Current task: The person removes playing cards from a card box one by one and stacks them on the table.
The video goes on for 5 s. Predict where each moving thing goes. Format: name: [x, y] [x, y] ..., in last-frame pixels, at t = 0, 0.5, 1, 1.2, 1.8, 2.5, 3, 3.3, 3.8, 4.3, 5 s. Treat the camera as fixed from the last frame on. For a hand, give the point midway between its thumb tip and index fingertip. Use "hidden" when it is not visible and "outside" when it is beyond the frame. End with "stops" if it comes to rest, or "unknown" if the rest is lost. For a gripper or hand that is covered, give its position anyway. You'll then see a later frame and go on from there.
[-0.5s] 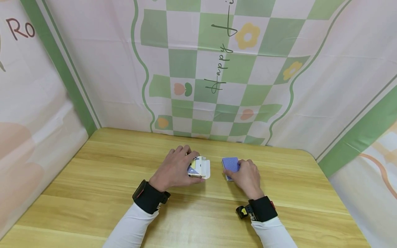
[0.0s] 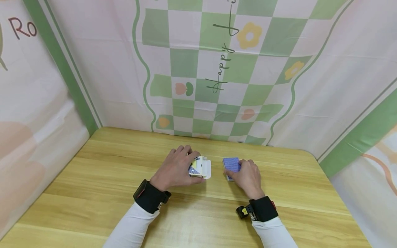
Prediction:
right hand: [240, 168] [240, 168] [240, 168] [239, 168] [239, 168] [239, 168] [239, 168] [239, 168] [240, 168] [234, 164] [217, 171]

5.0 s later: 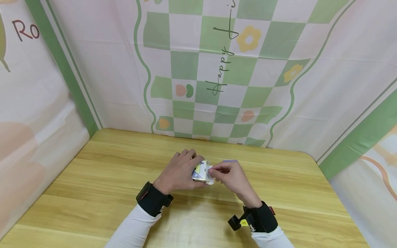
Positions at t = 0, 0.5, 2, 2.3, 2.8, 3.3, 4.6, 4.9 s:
blue-backed playing card: hidden hidden [212, 171] [213, 171] [215, 173] [216, 173] [238, 158] [238, 161]
right hand: [217, 173] [216, 176] [223, 168] [223, 164] [217, 176] [219, 176] [244, 160] [245, 164]

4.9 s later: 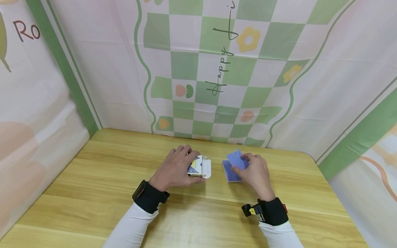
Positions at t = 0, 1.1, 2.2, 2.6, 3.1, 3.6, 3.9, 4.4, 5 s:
blue-backed playing card: [238, 161] [231, 164] stops
right hand: [244, 163] [239, 168] [238, 169] [238, 170] [238, 170] [238, 170] [237, 171] [237, 171] [231, 163]

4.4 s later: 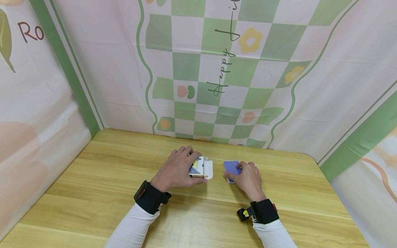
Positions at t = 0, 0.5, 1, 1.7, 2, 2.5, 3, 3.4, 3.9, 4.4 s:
white playing card box: [200, 168] [200, 168] [202, 170] [205, 174] [205, 175] [206, 175] [204, 174] [202, 173] stops
right hand: [239, 171] [233, 164] [222, 169] [220, 174] [220, 175] [220, 176] [222, 175] [224, 173] [228, 170] [224, 174]

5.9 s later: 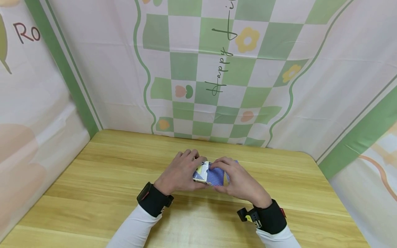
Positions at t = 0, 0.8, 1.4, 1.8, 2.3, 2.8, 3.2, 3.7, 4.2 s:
blue-backed playing card: [215, 175] [219, 173] [234, 165] [236, 160] [232, 164] stops
left hand: [214, 175] [212, 172] [209, 169] stops
right hand: [218, 180] [225, 175] [241, 167] [244, 164] [241, 168] stops

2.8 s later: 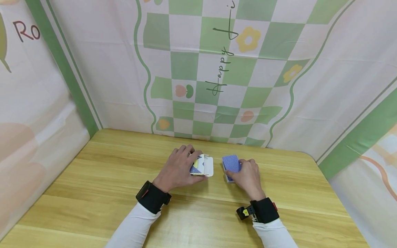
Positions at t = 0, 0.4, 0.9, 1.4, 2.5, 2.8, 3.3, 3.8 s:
right hand: [240, 168] [241, 168] [241, 170] [240, 170] [240, 171] [240, 169] [228, 164] [219, 168]

